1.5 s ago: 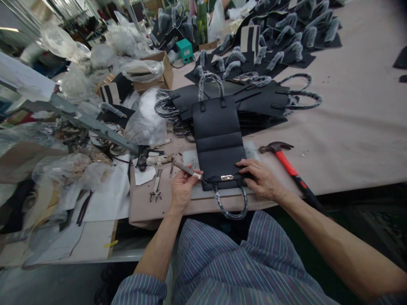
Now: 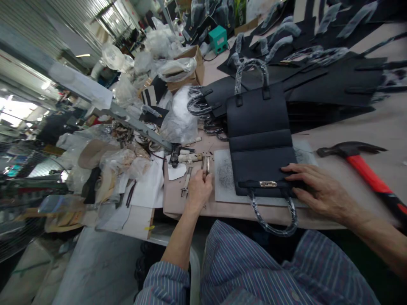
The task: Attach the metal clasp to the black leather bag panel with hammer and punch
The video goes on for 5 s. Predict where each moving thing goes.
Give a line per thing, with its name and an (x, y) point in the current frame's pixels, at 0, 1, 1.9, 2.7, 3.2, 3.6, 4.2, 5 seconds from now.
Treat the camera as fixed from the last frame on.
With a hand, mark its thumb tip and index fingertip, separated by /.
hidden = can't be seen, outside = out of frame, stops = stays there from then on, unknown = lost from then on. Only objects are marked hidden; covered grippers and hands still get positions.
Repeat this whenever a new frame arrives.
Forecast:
wide-headed adjustable metal punch: (186, 182) (202, 170) (222, 178) (227, 180) (229, 187) (229, 188) (232, 182) (240, 178)
left hand: (209, 175)/(208, 177) (210, 173)/(206, 169) (233, 181)/(229, 178) (238, 185)/(236, 180) (238, 187)/(237, 183) (238, 188)/(237, 183) (241, 184)/(241, 181) (244, 183)/(246, 180)

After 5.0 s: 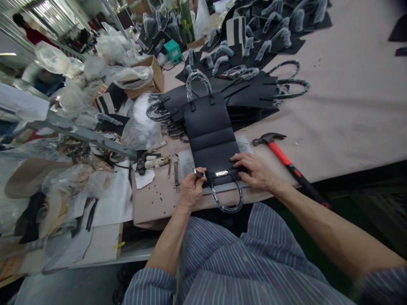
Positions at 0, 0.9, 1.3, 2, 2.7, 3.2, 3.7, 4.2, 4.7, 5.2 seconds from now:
red and black claw hammer: (286, 160) (285, 172) (231, 180) (273, 165) (296, 157) stops
wide-headed adjustable metal punch: (199, 174) (202, 172) (202, 173) (203, 173) (201, 172) (204, 171) (203, 167) (222, 164) (217, 166) (223, 166)
left hand: (203, 177)/(204, 174) (203, 178)/(206, 174) (204, 178)/(207, 177) (203, 178)/(207, 175) (204, 177)/(205, 171) (203, 175)/(205, 173) (211, 170)/(212, 166) (232, 168)/(232, 164) (230, 169)/(229, 165) (235, 169)/(234, 166)
right hand: (241, 174)/(233, 169) (275, 159)/(280, 166) (235, 179)/(253, 183) unknown

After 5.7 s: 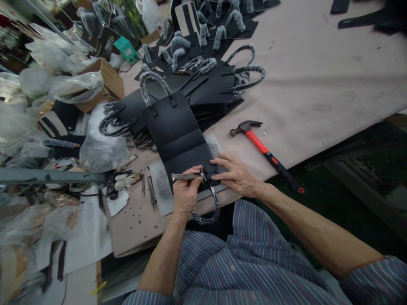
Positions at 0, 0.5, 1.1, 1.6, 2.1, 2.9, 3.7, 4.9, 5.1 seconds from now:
black leather bag panel with handles: (179, 140) (179, 140) (179, 140) (179, 140) (179, 140) (179, 140) (179, 140) (183, 151) (184, 151)
right hand: (223, 180)/(212, 180) (224, 180)/(217, 185) (225, 182)/(215, 186) (224, 181)/(221, 176) (224, 180)/(220, 174) (224, 180)/(216, 173) (222, 180)/(220, 175) (213, 204)/(218, 205) (212, 203)/(214, 203)

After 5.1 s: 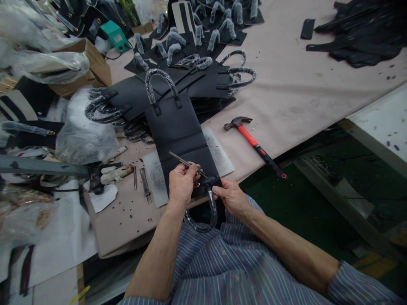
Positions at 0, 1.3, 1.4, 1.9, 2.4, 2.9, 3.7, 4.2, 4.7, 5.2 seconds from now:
wide-headed adjustable metal punch: (186, 164) (187, 161) (186, 160) (186, 158) (187, 158) (188, 158) (189, 158) (186, 153) (185, 153) (190, 147)
left hand: (198, 163)/(196, 165) (199, 158)/(198, 164) (199, 158)/(198, 164) (196, 152)/(195, 162) (195, 154)/(196, 161) (196, 156)/(197, 162) (197, 155)/(198, 162) (194, 149)/(194, 157) (193, 149)/(193, 157) (200, 142)/(198, 153)
right hand: (212, 188)/(212, 189) (210, 179)/(209, 182) (210, 180)/(209, 181) (209, 179)/(210, 180) (210, 178)/(210, 177) (209, 181)/(210, 174) (208, 174)/(209, 179) (210, 175)/(209, 178) (210, 175)/(208, 177) (210, 177)/(206, 177)

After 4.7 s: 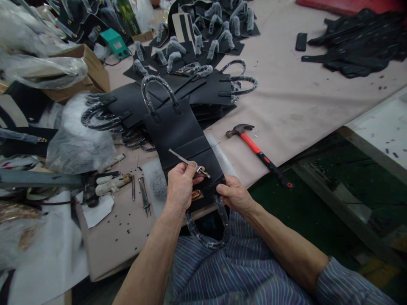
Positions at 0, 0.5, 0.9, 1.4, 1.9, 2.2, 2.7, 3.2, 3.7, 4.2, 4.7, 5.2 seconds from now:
black leather bag panel with handles: (181, 149) (181, 148) (181, 150) (183, 149) (183, 147) (180, 145) (175, 141) (174, 143) (173, 142) (173, 140) (174, 142) (176, 146)
wide-headed adjustable metal punch: (189, 164) (195, 156) (192, 159) (192, 163) (193, 164) (194, 161) (187, 157) (186, 157) (185, 156) (187, 155) (196, 163) (204, 170)
left hand: (198, 159)/(198, 168) (205, 152)/(203, 163) (204, 156)/(200, 163) (204, 165)/(202, 167) (205, 167)/(204, 168) (207, 167)/(208, 165) (198, 163)/(201, 162) (197, 162)/(199, 160) (196, 160)/(199, 160) (198, 160)/(200, 160) (204, 170)/(206, 166) (209, 176)/(211, 171)
right hand: (217, 188)/(213, 188) (218, 189)/(211, 188) (220, 188)/(214, 190) (219, 188)/(214, 190) (219, 186)/(216, 190) (216, 181)/(212, 182) (212, 186)/(212, 181) (209, 181)/(211, 183) (209, 181)/(211, 181) (209, 179)/(212, 182) (213, 186)/(214, 187) (218, 188)/(218, 189)

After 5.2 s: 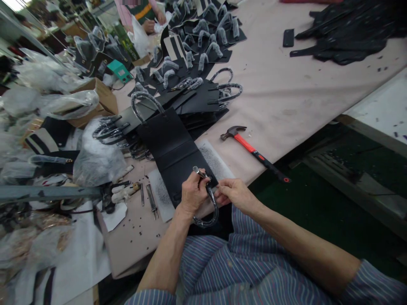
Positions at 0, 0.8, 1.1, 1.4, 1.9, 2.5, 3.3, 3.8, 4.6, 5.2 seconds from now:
black leather bag panel with handles: (174, 154) (175, 153) (175, 153) (175, 153) (175, 153) (175, 153) (180, 160) (179, 161) (182, 160) (182, 159)
wide-headed adjustable metal punch: (200, 174) (197, 180) (197, 179) (205, 176) (181, 172) (223, 199) (186, 179) (199, 153) (198, 158) (198, 157)
left hand: (205, 179)/(206, 173) (205, 180)/(204, 178) (206, 179)/(205, 178) (207, 179)/(209, 176) (194, 171)/(193, 172) (214, 196)/(216, 188) (199, 179)/(199, 182) (208, 155)/(209, 159) (205, 156)/(206, 161) (204, 154)/(204, 161)
right hand: (214, 188)/(215, 190) (221, 191)/(213, 185) (221, 191)/(213, 184) (219, 190)/(212, 184) (220, 191)/(211, 185) (215, 204)/(210, 186) (220, 195)/(219, 189) (224, 181)/(219, 177) (224, 178)/(224, 179) (221, 177)/(219, 173)

